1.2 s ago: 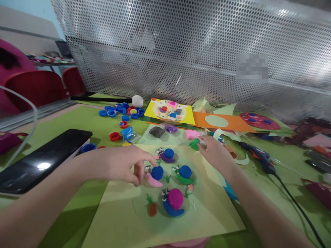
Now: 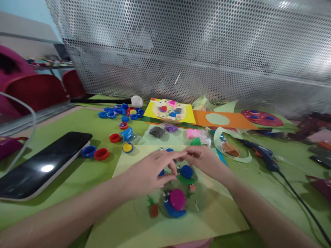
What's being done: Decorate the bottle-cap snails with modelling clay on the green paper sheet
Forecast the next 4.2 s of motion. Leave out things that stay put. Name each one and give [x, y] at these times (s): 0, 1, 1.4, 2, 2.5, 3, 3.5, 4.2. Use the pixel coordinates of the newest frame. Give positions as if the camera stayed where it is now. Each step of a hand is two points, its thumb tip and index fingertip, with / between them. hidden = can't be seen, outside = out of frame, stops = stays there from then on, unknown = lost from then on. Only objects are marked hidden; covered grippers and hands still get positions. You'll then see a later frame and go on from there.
left hand: [173, 177]/[186, 155] [165, 179]/[188, 167] [164, 177]/[186, 167] [166, 179]/[186, 163] [168, 177]/[183, 156] [161, 142]/[164, 141] [165, 190]/[167, 181] [163, 193]/[179, 189]

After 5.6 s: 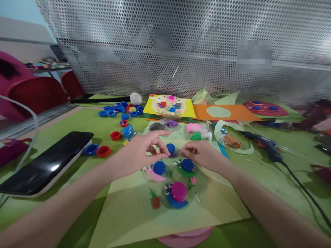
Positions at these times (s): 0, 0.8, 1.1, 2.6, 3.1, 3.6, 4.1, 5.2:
left hand: [168, 155]/[173, 133] [163, 155]/[173, 137] [162, 150]/[167, 134] [165, 152]/[169, 144] [165, 142]/[165, 139] [161, 138]/[162, 137] [165, 141]/[164, 140] [163, 148]/[166, 138]
right hand: [182, 151]/[182, 157] [182, 151]/[182, 158] [183, 151]/[182, 157] [197, 135]/[195, 140] [209, 129]/[205, 129] [206, 131]/[202, 130] [203, 130]/[200, 130] [199, 132]/[194, 132]

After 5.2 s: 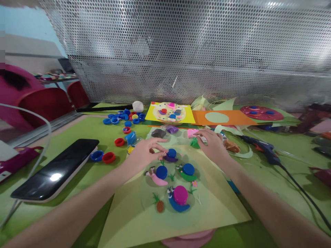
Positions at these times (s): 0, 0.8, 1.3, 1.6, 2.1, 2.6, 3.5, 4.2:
left hand: [166, 153]/[168, 143] [168, 153]/[170, 146] [169, 151]/[172, 144] [172, 149]/[173, 138] [181, 148]/[188, 132] [178, 149]/[190, 139] [175, 153]/[190, 136] [175, 154]/[188, 134]
right hand: [199, 137]/[194, 137] [197, 139]/[192, 139] [194, 139]/[189, 140] stops

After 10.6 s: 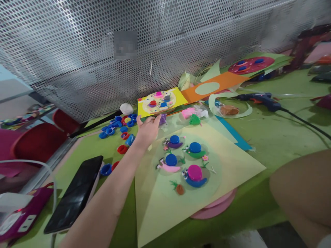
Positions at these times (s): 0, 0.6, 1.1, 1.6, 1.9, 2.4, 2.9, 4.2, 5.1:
purple clay in clear plastic bag: [162, 120] [161, 118] [152, 116] [163, 122] [168, 121] [164, 124] [167, 131] stops
left hand: [156, 127]/[162, 116] [157, 123]/[159, 114] [156, 121]/[142, 116] [157, 127]/[144, 122] [153, 127]/[142, 122] [148, 125]/[143, 124] [155, 133]/[148, 112] [154, 131]/[130, 105] [144, 121]/[127, 110]

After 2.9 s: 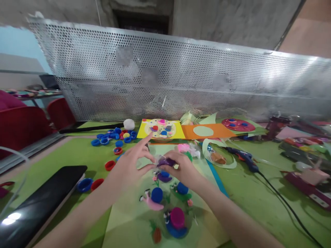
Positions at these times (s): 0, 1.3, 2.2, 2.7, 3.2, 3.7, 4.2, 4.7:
left hand: [155, 162]/[155, 141] [155, 159]/[143, 131] [150, 149]/[137, 131] [156, 157]/[144, 132] [158, 162]/[154, 136] [157, 165]/[148, 134] [158, 166]/[148, 133] [155, 160]/[143, 133]
right hand: [159, 166]/[161, 165] [159, 164]/[161, 165] [161, 160]/[166, 166] [160, 162]/[165, 167] stops

